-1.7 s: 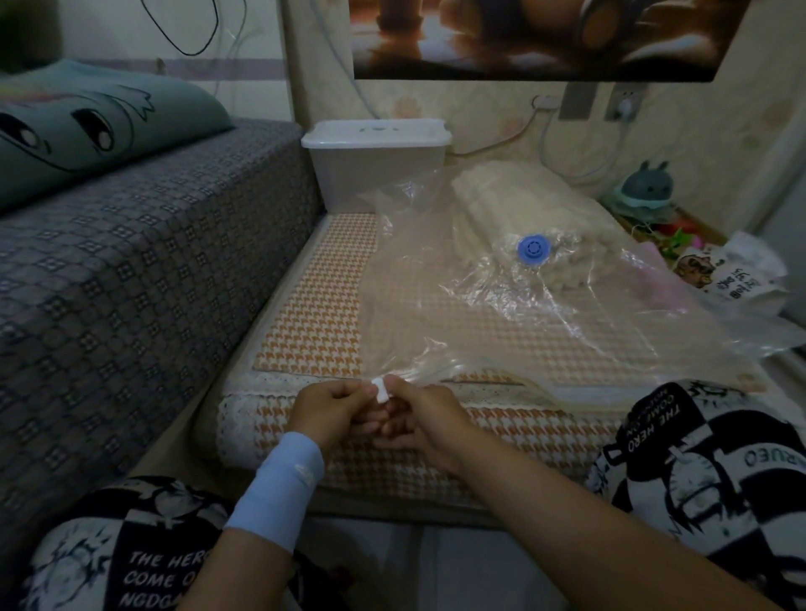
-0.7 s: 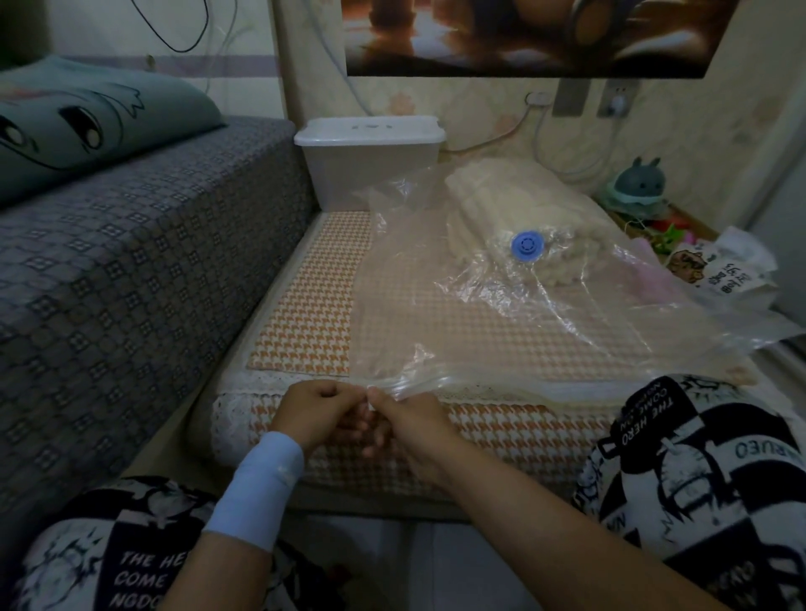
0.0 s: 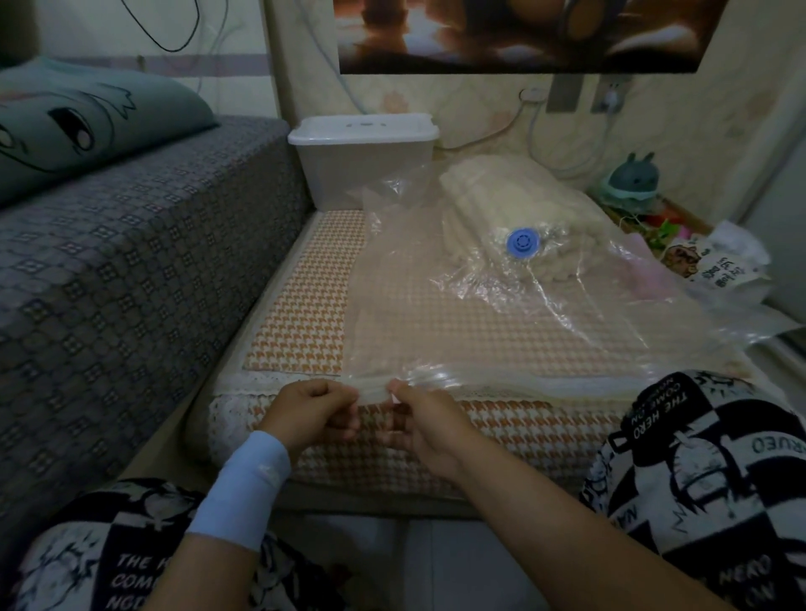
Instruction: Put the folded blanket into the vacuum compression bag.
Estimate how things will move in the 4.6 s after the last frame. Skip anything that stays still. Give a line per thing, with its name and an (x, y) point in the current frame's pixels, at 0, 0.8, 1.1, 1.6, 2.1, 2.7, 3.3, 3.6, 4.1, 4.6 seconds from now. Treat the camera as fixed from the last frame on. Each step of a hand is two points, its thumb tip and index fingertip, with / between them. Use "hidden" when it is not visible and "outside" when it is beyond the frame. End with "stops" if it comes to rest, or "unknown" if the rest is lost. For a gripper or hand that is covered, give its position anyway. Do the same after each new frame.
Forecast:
clear plastic vacuum bag: (516, 300) (518, 301) (516, 301) (510, 300) (510, 300) (496, 298) (490, 299) (489, 298) (487, 300) (475, 300)
small white sealing clip: (393, 398) (416, 394) (409, 402) (439, 396) (421, 405) (448, 394) (472, 400) (482, 395) (467, 402) (515, 400)
left hand: (356, 396)/(357, 404) (356, 387)/(360, 395) (391, 388)/(389, 391) (385, 378)/(389, 381) (404, 390)/(402, 398) (415, 373)/(425, 391) (417, 390)/(425, 407) (419, 379)/(430, 390) (457, 389)/(459, 406) (432, 376)/(439, 384)
right hand: (385, 386)/(382, 396) (409, 382)/(411, 398) (404, 392)/(408, 401) (430, 384)/(429, 395) (416, 392)/(411, 406) (443, 378)/(436, 393) (465, 386)/(462, 397) (470, 380)/(468, 394) (462, 388)/(455, 399) (505, 384)/(502, 393)

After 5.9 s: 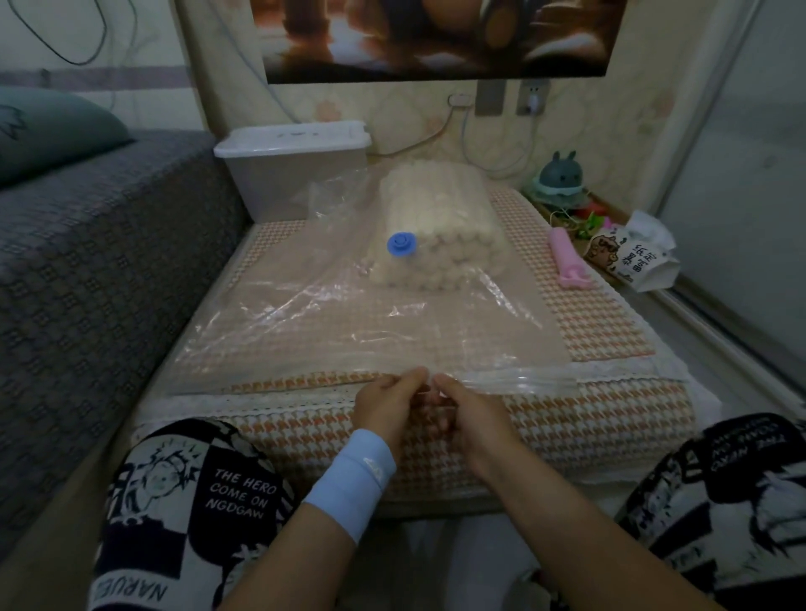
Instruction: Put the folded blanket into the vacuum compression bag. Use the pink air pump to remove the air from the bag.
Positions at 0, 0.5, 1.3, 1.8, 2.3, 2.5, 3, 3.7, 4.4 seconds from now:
clear plastic vacuum bag: (375, 299) (369, 295) (369, 292) (371, 288) (369, 264) (363, 279) (380, 302) (389, 303) (406, 270)
folded cream blanket: (436, 223) (436, 223) (436, 223) (436, 223) (436, 223) (436, 223) (436, 223) (436, 223) (443, 203)
small white sealing clip: (432, 385) (473, 388) (483, 389) (492, 386) hidden hidden hidden hidden (507, 197)
left hand: (435, 368)/(434, 384) (429, 374)/(428, 389) (458, 367)/(452, 390) (487, 372)/(485, 391) (418, 340)/(420, 350) (462, 356)/(464, 367) (489, 329)/(501, 331) (434, 289)/(413, 289) (463, 204)/(425, 182)
right hand: (435, 377)/(426, 393) (467, 377)/(466, 380) (478, 376)/(479, 377) (485, 377)/(481, 386) (564, 359)/(561, 369) (538, 357)/(526, 372) (542, 387)/(567, 372) (490, 251)/(495, 260) (479, 197)/(507, 199)

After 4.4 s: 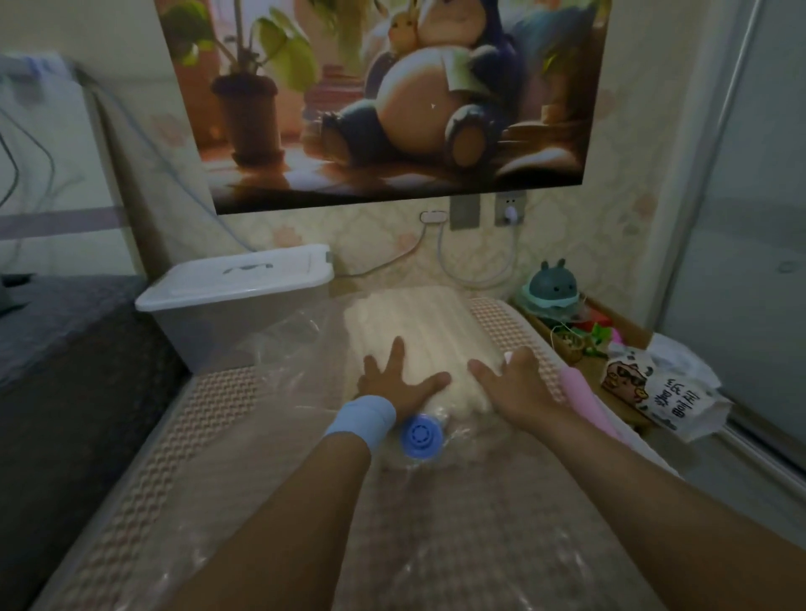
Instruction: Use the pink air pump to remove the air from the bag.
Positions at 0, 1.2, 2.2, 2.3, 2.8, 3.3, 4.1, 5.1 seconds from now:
clear plastic vacuum bag: (378, 472) (393, 508) (332, 549) (332, 548) (333, 549) (330, 551) stops
folded cream blanket: (422, 365) (411, 379) (408, 370) stops
small white sealing clip: (508, 359) (546, 450) stops
round blue valve cap: (422, 436) hidden (372, 454) (373, 457) (370, 457) (376, 456) stops
left hand: (449, 375)/(397, 337) (481, 434)/(466, 374) (391, 527)/(369, 406) (390, 522)/(363, 400) (375, 491)/(362, 413) (362, 469)/(362, 448) (375, 476)/(369, 450) (373, 475)/(368, 443)
right hand: (470, 360)/(505, 352) (547, 431)/(556, 416) (363, 466)/(368, 432) (366, 462)/(366, 432) (367, 469)/(365, 443) (364, 477)/(363, 447) (365, 467)/(377, 440) (370, 464)/(368, 436)

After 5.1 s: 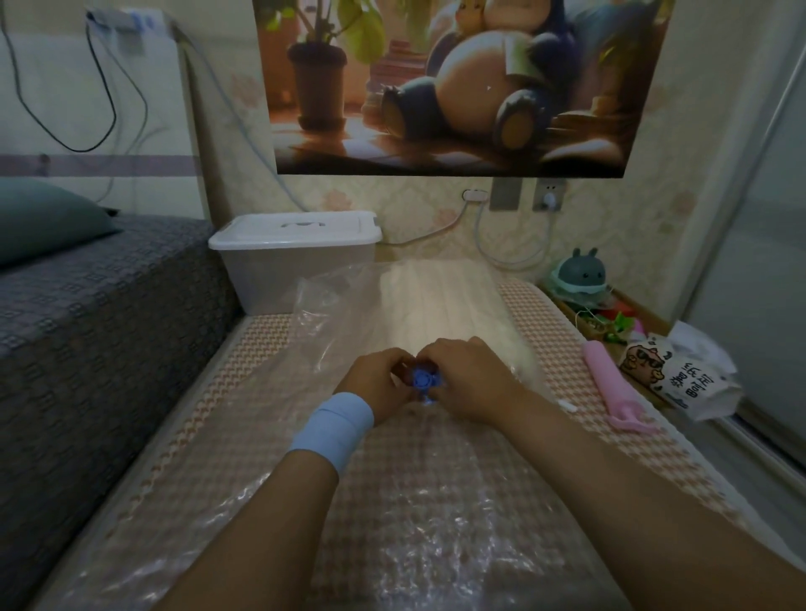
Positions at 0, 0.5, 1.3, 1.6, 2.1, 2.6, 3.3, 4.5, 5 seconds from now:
clear plastic vacuum bag: (388, 437) (411, 438) (411, 421) (408, 428) (408, 428) (408, 428) (392, 435) stops
round blue valve cap: (424, 378) (479, 340) (600, 453) stops
pink hand air pump: (611, 383) (611, 383) (629, 379) (616, 382) (525, 314) (438, 306) (498, 325) (496, 320) (495, 316)
left hand: (422, 392)/(418, 368) (480, 321)/(471, 350) (582, 417)/(565, 381) (593, 401)/(581, 366) (485, 355)/(483, 286) (417, 350)/(409, 313) (418, 389)/(392, 390) (418, 368)/(413, 362) (419, 365)/(413, 361)
right hand: (420, 383)/(418, 362) (484, 339)/(474, 333) (621, 401)/(620, 392) (609, 402)/(614, 373) (556, 352)/(547, 312) (494, 314)/(452, 309) (469, 326)/(473, 330) (463, 362)/(452, 327) (450, 347)/(461, 315)

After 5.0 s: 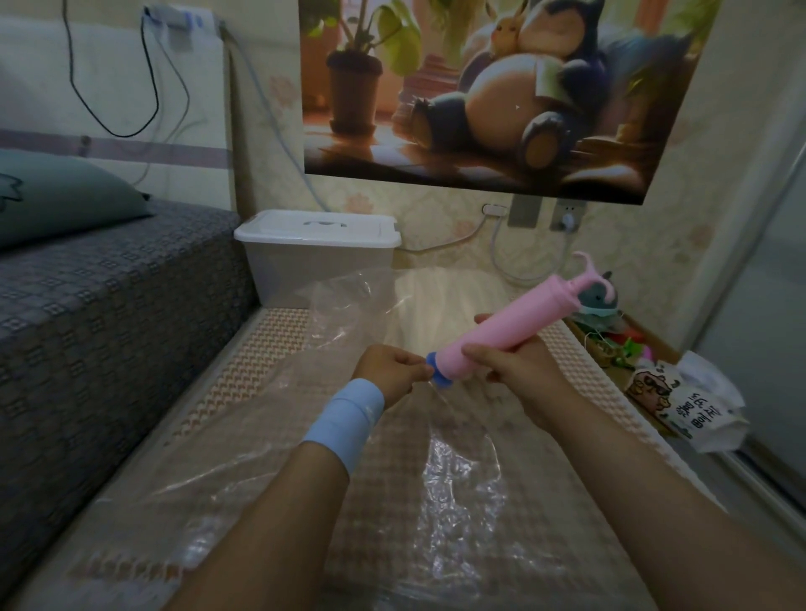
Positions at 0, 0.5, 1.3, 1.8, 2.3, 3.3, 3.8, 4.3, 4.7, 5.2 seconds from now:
clear plastic vacuum bag: (401, 428) (399, 430) (400, 430) (400, 437) (392, 439) (419, 445) stops
folded cream blanket: (456, 321) (456, 321) (456, 321) (456, 321) (472, 336) (505, 364) stops
pink hand air pump: (511, 326) (513, 329) (509, 324) (495, 329) (445, 343) (503, 359) (501, 367) (484, 368) (484, 365) (477, 369)
left hand: (432, 368)/(427, 363) (434, 368)/(428, 363) (433, 371)/(430, 366) (417, 410)/(391, 353) (405, 413)/(391, 325) (509, 372)/(509, 326) (512, 386)/(512, 339) (504, 371)/(501, 331) (494, 375)/(494, 331) (500, 371)/(499, 332)
right hand: (465, 352)/(478, 323) (463, 342)/(492, 326) (465, 356)/(486, 322) (451, 363)/(471, 336) (421, 380)/(434, 350) (601, 237)/(565, 209) (566, 296)/(531, 264) (522, 312)/(488, 278) (539, 271)/(510, 240) (512, 305)/(483, 282)

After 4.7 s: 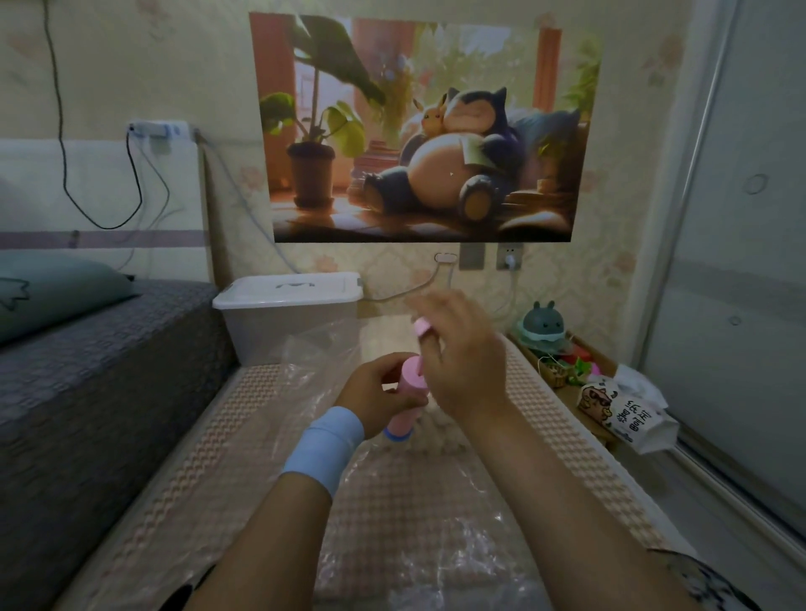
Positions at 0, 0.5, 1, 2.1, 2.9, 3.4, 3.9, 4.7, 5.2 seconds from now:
right hand: (428, 320)/(412, 299) (417, 345)/(402, 329) (411, 360)/(397, 342) (448, 268)/(430, 242) (415, 329)/(397, 314) (428, 293)/(410, 268) (434, 287)/(420, 262) (423, 317)/(407, 305) (426, 305)/(408, 291)

